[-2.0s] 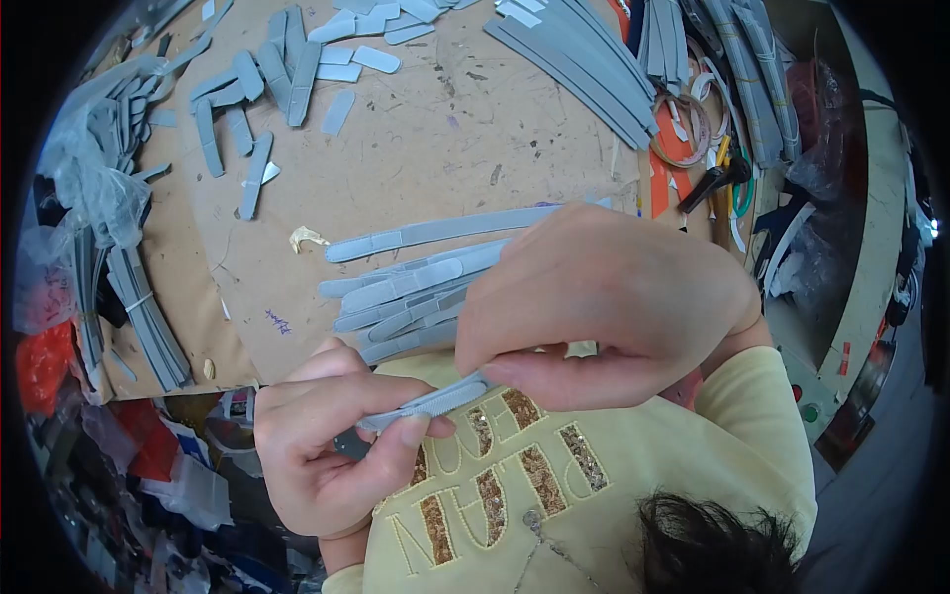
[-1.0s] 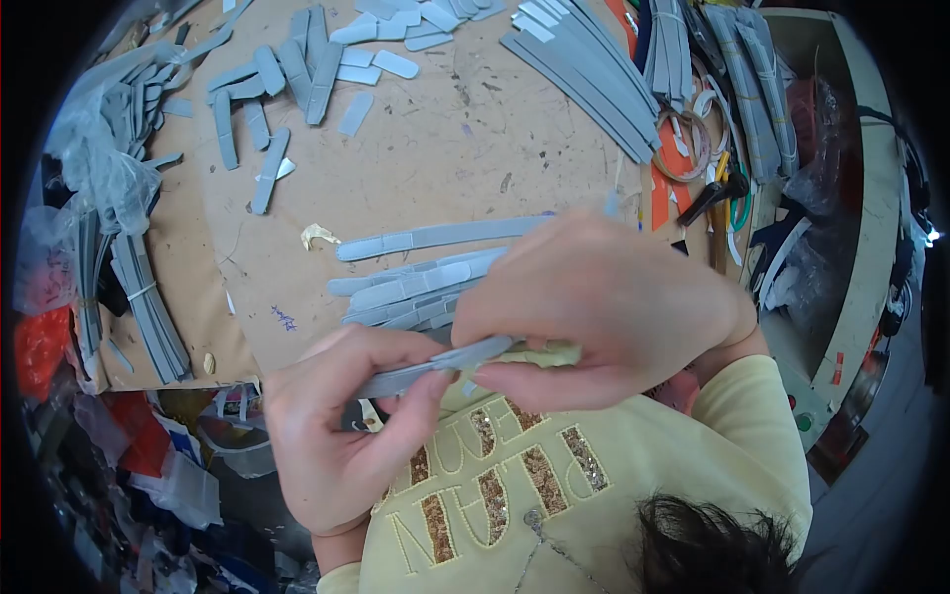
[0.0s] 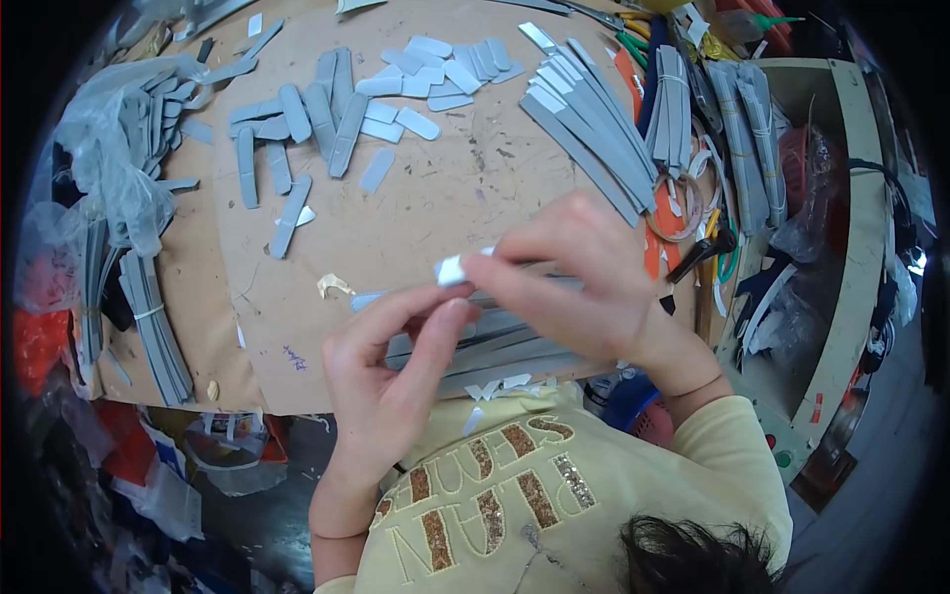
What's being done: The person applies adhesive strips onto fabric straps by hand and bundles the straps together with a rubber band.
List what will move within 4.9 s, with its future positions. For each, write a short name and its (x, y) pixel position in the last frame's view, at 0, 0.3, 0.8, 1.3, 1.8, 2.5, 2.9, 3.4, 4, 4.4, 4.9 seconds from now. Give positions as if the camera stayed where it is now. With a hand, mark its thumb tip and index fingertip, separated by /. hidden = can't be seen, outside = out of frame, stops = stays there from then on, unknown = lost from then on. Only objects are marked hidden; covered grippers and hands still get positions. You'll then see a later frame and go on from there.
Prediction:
long grey fabric strap: (546, 269) (534, 293) (472, 328) (528, 308) (522, 237) (507, 316) (533, 362) (522, 374) (444, 329) (426, 267) (448, 360)
short grey strap piece: (291, 217) (291, 217) (291, 217) (291, 217) (289, 207) (396, 355) (423, 382) (430, 396) (414, 345) (369, 298) (408, 383)
small rounded grey tab: (377, 169) (377, 169) (377, 169) (377, 169) (377, 169) (377, 169) (377, 169) (377, 169) (377, 169) (373, 174) (459, 354)
left hand: (465, 327)/(468, 299) (446, 330)/(451, 306) (451, 338)/(459, 325) (485, 332)/(498, 317) (295, 227)/(279, 227) (405, 334)/(389, 272) (439, 389)/(449, 378) (452, 411)/(457, 392) (428, 365)/(431, 341) (376, 308)/(367, 281) (424, 395)/(435, 366)
right hand: (504, 261)/(481, 251) (481, 304)/(459, 296) (494, 306)/(488, 306) (540, 307)/(548, 292) (531, 240)/(523, 226) (507, 307)/(495, 294) (507, 371)/(503, 364) (503, 386)/(505, 386) (475, 332)/(456, 330) (400, 148)/(389, 137) (491, 350)/(491, 348)

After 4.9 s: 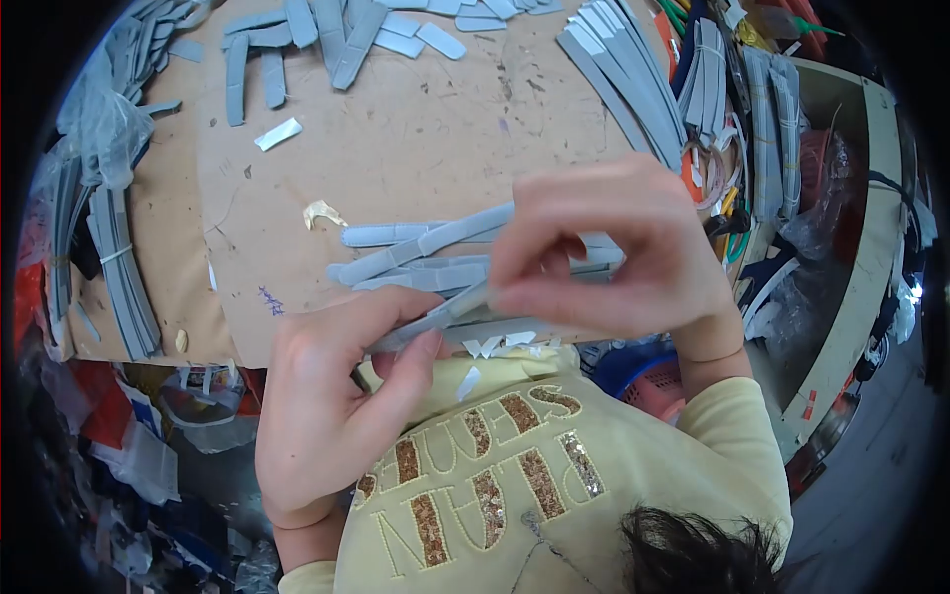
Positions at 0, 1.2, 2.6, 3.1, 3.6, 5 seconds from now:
long grey fabric strap: (468, 304) (485, 341) (484, 261) (513, 191) (474, 193) (474, 193)
short grey strap piece: (407, 333) (425, 374) hidden hidden (388, 208) (388, 208)
small rounded grey tab: (472, 300) (474, 343) hidden hidden hidden hidden
long grey fabric strap: (613, 98) (613, 98) (613, 98) (603, 91) (538, 225) (540, 248)
white adhesive strip: hidden hidden hidden hidden (453, 220) (510, 241)
left hand: (425, 348)/(440, 313) (446, 388)/(450, 363) (462, 310)/(465, 294) (434, 231)/(434, 196) (451, 262)/(460, 224) (515, 267)/(534, 218)
right hand: (515, 298)/(518, 294) (551, 313)/(556, 316) (537, 254)/(546, 240) (591, 70)/(596, 65) (509, 236)/(486, 216) (568, 253)/(551, 229)

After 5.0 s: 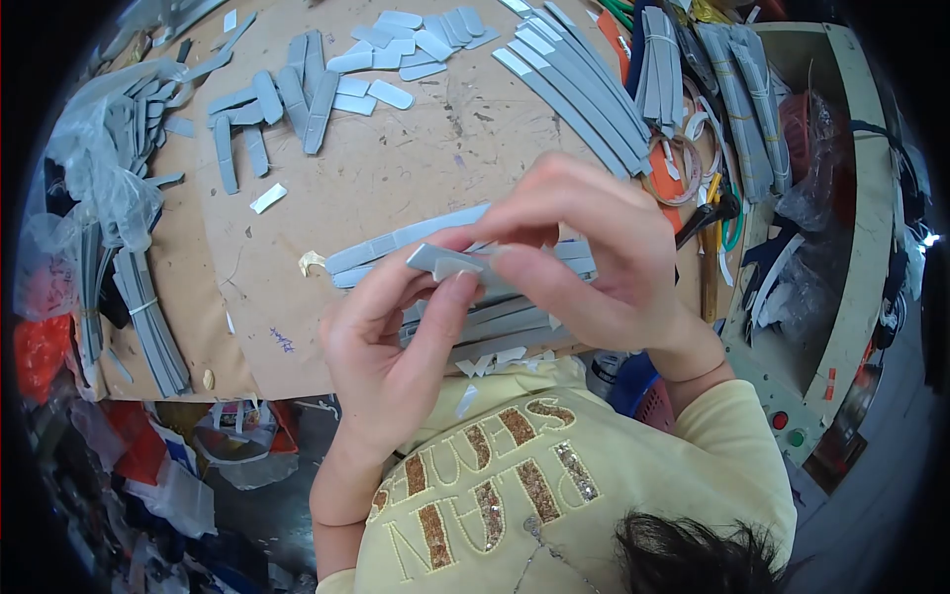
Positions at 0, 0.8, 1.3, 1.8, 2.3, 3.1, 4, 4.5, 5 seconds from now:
long grey fabric strap: (482, 270) (483, 282) (437, 302) (440, 306) (458, 328) (510, 254) (554, 298) (396, 238) (272, 250)
grey strap with jagged end: hidden hidden hidden hidden hidden (718, 139) (718, 139) (712, 120) (745, 170)
white adhesive strip: (450, 269) (473, 243) (435, 246) (425, 279) (524, 278) hidden hidden hidden hidden
left hand: (464, 290)/(474, 245) (466, 295)/(488, 273) (434, 293)/(447, 264) (427, 319)/(438, 310) (443, 340)/(460, 327) (501, 273)/(514, 273) (542, 309)/(553, 308) (364, 264)/(380, 246) (258, 270)/(268, 243)
right hand: (502, 271)/(477, 254) (485, 256)/(471, 230) (487, 241)/(474, 207) (488, 294)/(457, 287) (549, 272)/(542, 272) (687, 274)/(681, 266) (572, 312)/(592, 306) (740, 148)/(743, 136) (747, 163)/(750, 156)

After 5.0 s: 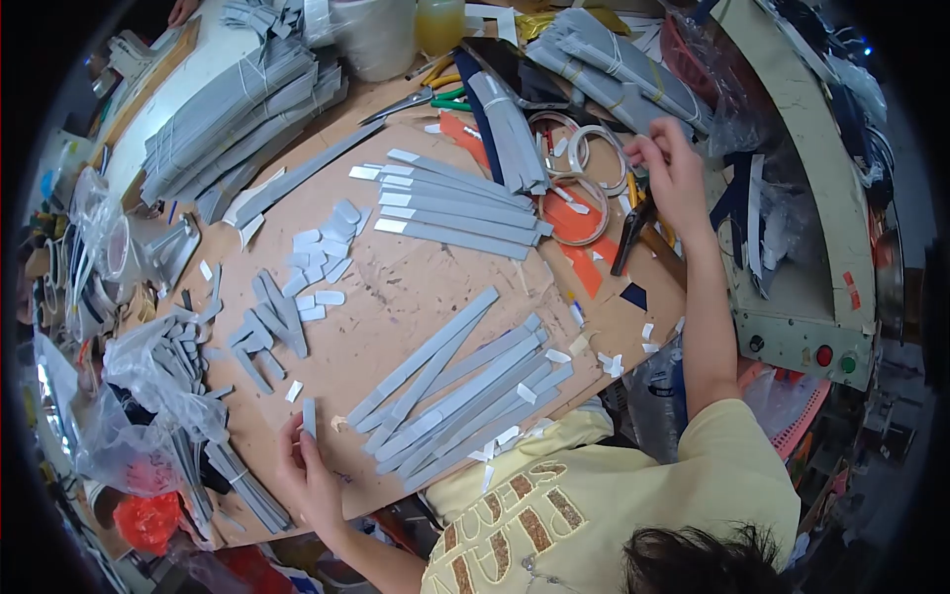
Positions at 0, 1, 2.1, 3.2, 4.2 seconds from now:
long grey fabric strap: (309, 423) (312, 418) (310, 443) stops
grey strap with jagged end: (641, 156) (456, 233) (402, 381) (399, 231) (316, 339)
left hand: (305, 438)/(306, 418) (304, 427)/(308, 415) (305, 420)/(301, 386) (280, 441)/(251, 425) (338, 372)/(329, 364)
right hand: (632, 152)/(632, 142) (430, 198)/(443, 223) (400, 359)/(416, 380) (364, 206)/(349, 165) (361, 310)/(333, 282)

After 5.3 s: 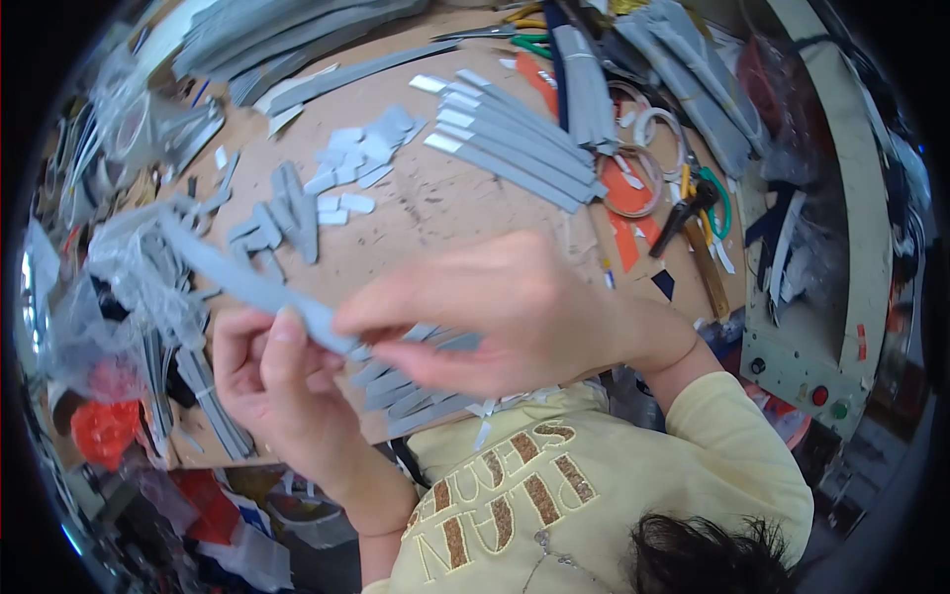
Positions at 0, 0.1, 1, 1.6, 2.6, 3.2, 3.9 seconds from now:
grey strap with jagged end: (260, 290) (244, 296) (297, 267) (295, 284) (449, 121) (706, 77) (566, 108)
pile of grey fabric straps: (423, 383) (423, 383) (423, 383) (423, 383) (487, 337) (483, 319) (453, 306)
left hand: (275, 316)/(265, 318) (265, 327)/(262, 331) (368, 329)/(364, 301) (369, 338)/(371, 309) (469, 382)/(425, 303) (434, 377)/(427, 311) (398, 380)/(390, 319)
right hand: (401, 341)/(353, 327) (395, 357)/(352, 336) (405, 298)/(429, 293) (410, 306)/(421, 301) (461, 154)/(453, 148) (701, 63)/(694, 61) (590, 189)/(592, 184)

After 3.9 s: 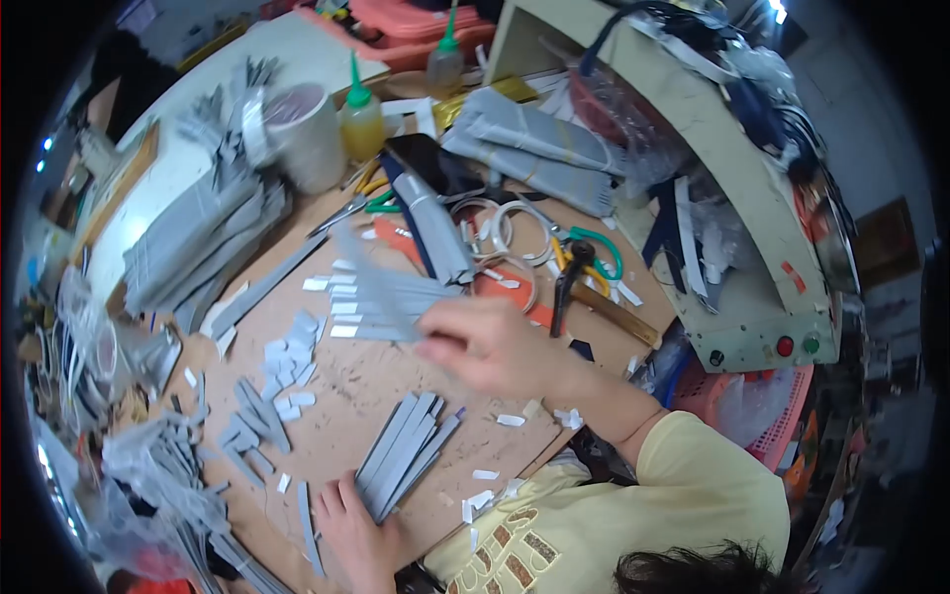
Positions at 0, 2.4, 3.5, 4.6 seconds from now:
grey strap with jagged end: (389, 294) hidden (238, 420) (151, 434)
pile of grey fabric straps: (401, 453) (401, 488) stops
left hand: (385, 520)/(358, 477) (257, 569)/(237, 568) (257, 449)/(257, 426) (152, 424)/(158, 405)

